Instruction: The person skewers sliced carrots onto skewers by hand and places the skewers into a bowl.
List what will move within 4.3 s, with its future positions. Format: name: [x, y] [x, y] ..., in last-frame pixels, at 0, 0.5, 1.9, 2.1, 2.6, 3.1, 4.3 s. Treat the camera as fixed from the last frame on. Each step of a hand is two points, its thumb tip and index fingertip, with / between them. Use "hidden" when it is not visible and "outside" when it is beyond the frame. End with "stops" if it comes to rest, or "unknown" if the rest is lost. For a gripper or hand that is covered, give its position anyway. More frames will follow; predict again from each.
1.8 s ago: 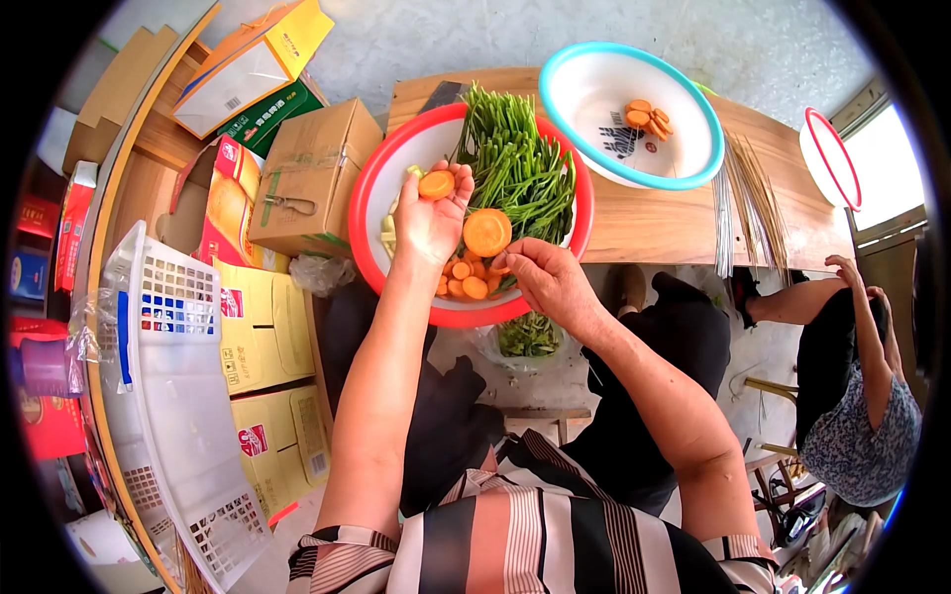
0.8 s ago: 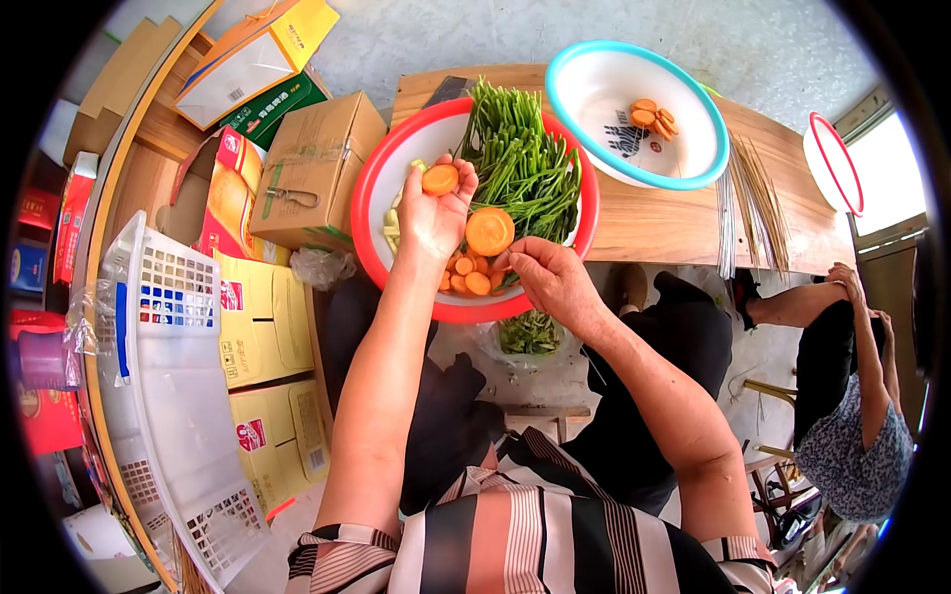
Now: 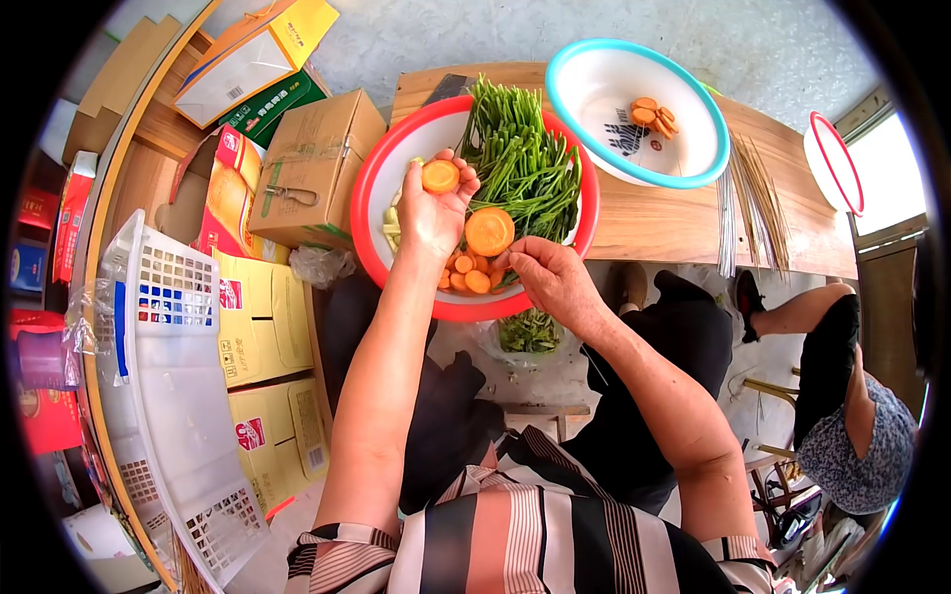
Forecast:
large carrot slice: [489, 232] [492, 231] [487, 219] [487, 216] [468, 215] [473, 221] [445, 199]
small carrot slice: [440, 177] [445, 178] [461, 177] [465, 180] [444, 179] [441, 178] [417, 170]
thin metal skewer: [507, 255] [508, 255] [504, 246] [504, 243] [489, 245] stops
left hand: [417, 162]/[450, 155] [425, 164]/[455, 157] [436, 161]/[479, 154] [439, 164]/[482, 156] [403, 168]/[457, 149] [401, 174]/[454, 158] [380, 168]/[423, 145]
right hand: [514, 258]/[504, 268] [513, 256]/[503, 267] [510, 248]/[500, 262] [508, 241]/[497, 255] [493, 254]/[486, 265] [493, 249]/[484, 265] [502, 257]/[502, 252]

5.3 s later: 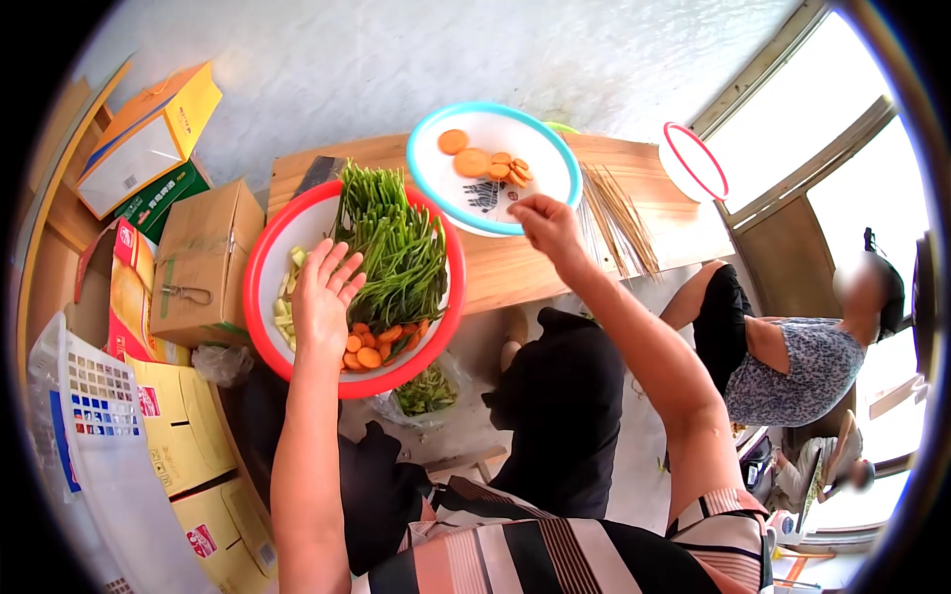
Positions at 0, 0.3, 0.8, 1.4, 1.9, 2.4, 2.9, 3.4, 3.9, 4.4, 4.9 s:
large carrot slice: [473, 162] [523, 156] [519, 170] stops
small carrot slice: [453, 141] [517, 147] [516, 161] stops
thin metal skewer: [510, 200] [538, 178] [539, 200] stops
thin metal skewer: hidden hidden hidden hidden hidden [599, 277] [611, 278] [544, 297] [419, 332] [459, 327] [464, 330]
left hand: [314, 252]/[330, 241] [332, 249]/[352, 239] [345, 242]/[368, 233] [347, 256]/[370, 249] [368, 254]/[389, 252] [370, 257]/[390, 255] [372, 255]/[390, 253] [400, 265]/[418, 263] [429, 317]/[433, 334] [362, 326]/[358, 323] [377, 358]/[373, 347]
right hand: [514, 210]/[512, 215] [534, 177]/[535, 181] [544, 186]/[544, 182] [608, 288]/[608, 294] [603, 286]/[601, 292] [603, 289]/[601, 295] [613, 280]/[613, 283] [490, 330]/[486, 331] [438, 272]/[428, 277] [450, 255]/[437, 261] [452, 263]/[439, 269]

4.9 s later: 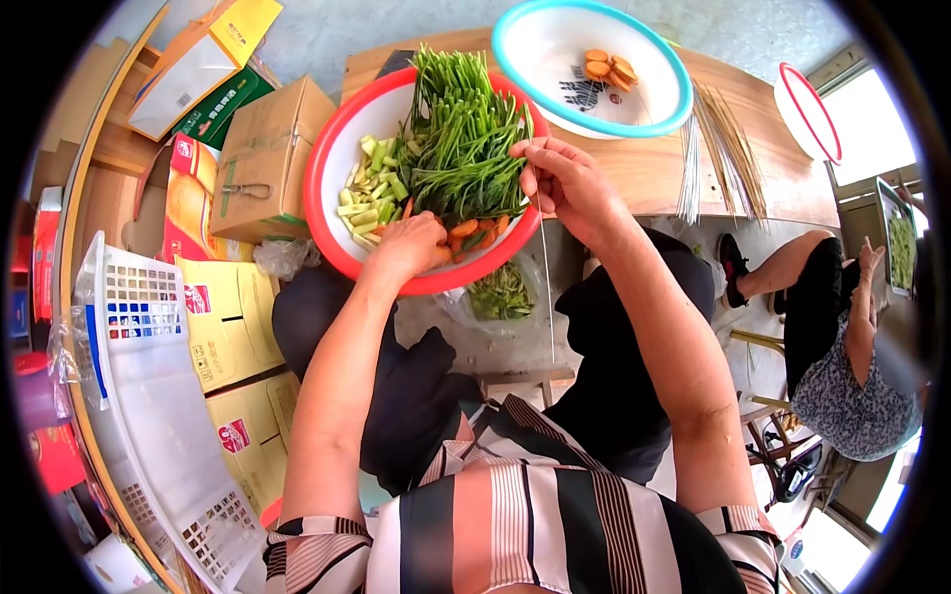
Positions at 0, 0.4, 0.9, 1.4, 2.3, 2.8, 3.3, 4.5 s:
thin metal skewer: [541, 230] [537, 225] [521, 236] [528, 247] [494, 196] [463, 219] stops
medium carrot slice: hidden [442, 183] [464, 172] hidden hidden hidden hidden hidden
large yellowish carrot slice: hidden hidden hidden hidden [412, 149] [391, 151] [399, 156] [406, 157]
left hand: [444, 254]/[442, 242] [425, 177]/[431, 186] [445, 153]/[454, 165] [415, 199]/[406, 203] [389, 136]/[407, 134] [368, 140]/[405, 128] [371, 140]/[417, 131] [377, 138]/[425, 132]
right hand: [532, 150]/[516, 156] [514, 155]/[499, 167] [486, 168]/[486, 183] [494, 195]/[491, 200] [481, 170]/[471, 179] [451, 206]/[441, 217] [446, 201]/[431, 209] [447, 202]/[434, 210]

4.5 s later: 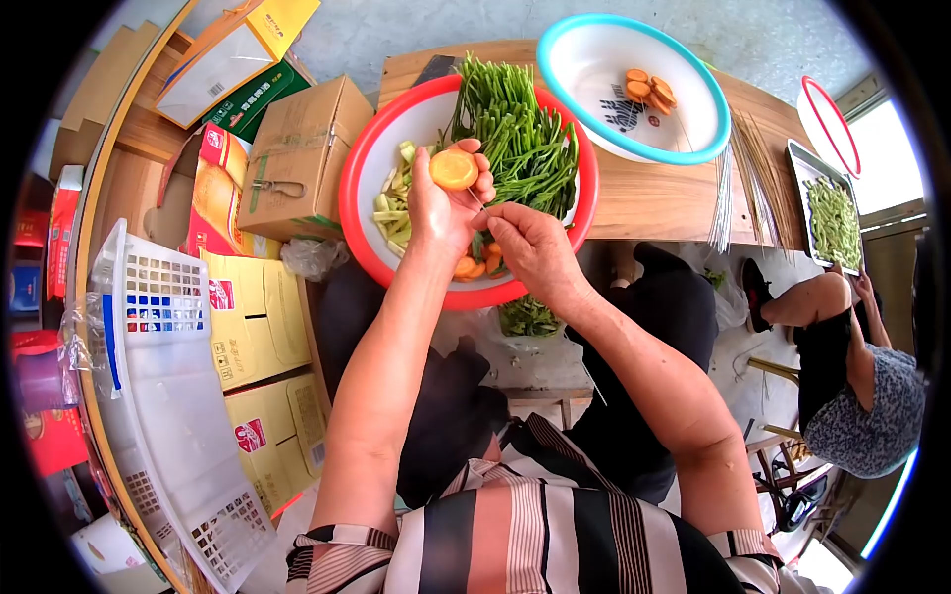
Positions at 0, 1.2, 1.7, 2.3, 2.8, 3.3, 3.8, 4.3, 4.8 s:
thin metal skewer: [508, 244] [496, 235] [497, 228] [517, 219] [552, 228] [563, 229] [591, 220] [600, 217] [611, 223]
large yellowish carrot slice: [453, 169] [450, 172] [460, 175] [478, 169] [517, 167] [525, 167] [565, 153] [579, 154] [584, 156]
left hand: [424, 147]/[475, 145] [415, 156]/[467, 149] [423, 156]/[474, 152] [423, 147]/[466, 142] [441, 242]/[437, 234] [436, 258]/[444, 238] [440, 255]/[443, 231] [470, 255]/[454, 252] [447, 261]/[444, 244]
right hand: [495, 220]/[480, 227] [488, 223]/[479, 236] [487, 211]/[475, 227] [498, 195]/[487, 212] [537, 195]/[523, 210] [547, 194]/[533, 212] [578, 184]/[564, 201] [590, 184]/[577, 199] [599, 186]/[583, 203]

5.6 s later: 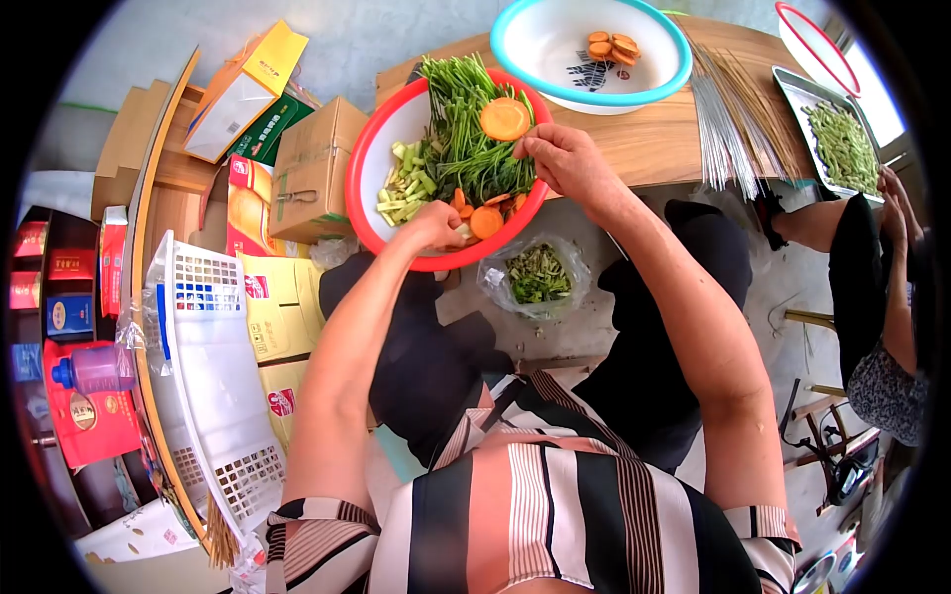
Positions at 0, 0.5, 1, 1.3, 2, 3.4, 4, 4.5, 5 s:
thin metal skewer: [545, 166] [538, 170] [539, 170] [570, 182] [610, 345] hidden hidden hidden [483, 306]
large yellowish carrot slice: [505, 119] [495, 127] [500, 127] [528, 134] [568, 267] hidden hidden hidden [460, 266]
left hand: [462, 242]/[445, 238] [430, 232]/[429, 227] [443, 237]/[435, 231] [435, 226]/[434, 220] [445, 208]/[438, 204] [402, 184]/[434, 167] stops
right hand: [527, 139]/[520, 158] [519, 145]/[514, 165] [523, 146]/[518, 165] [550, 153]/[542, 170] [597, 306]/[579, 323] unknown

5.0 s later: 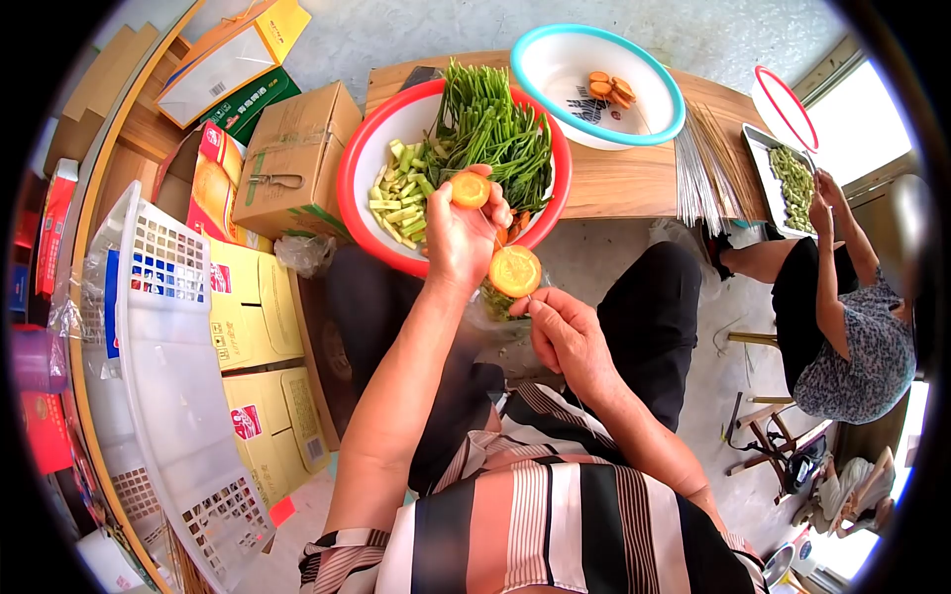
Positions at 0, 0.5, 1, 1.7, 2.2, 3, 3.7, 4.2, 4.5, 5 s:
thin metal skewer: [536, 312] [532, 313] [532, 309] [532, 304] [529, 292] [517, 293] [535, 282] [522, 288] [512, 284] [507, 282]
large yellowish carrot slice: [514, 270] [509, 273] [509, 269] [510, 264] [508, 251] [493, 244] [516, 218] [496, 236] [488, 237] [483, 240]
small carrot slice: [470, 189] [463, 191] [469, 191] [470, 192] [479, 197] [475, 200] [502, 175] [476, 199] [469, 198] [457, 198]
left hand: [450, 181]/[487, 171] [446, 181]/[487, 169] [451, 182]/[487, 176] [453, 184]/[488, 178] [459, 187]/[498, 186] [437, 184]/[500, 176] [440, 187]/[495, 167] [430, 187]/[491, 181] [435, 190]/[487, 183] [428, 194]/[478, 180]

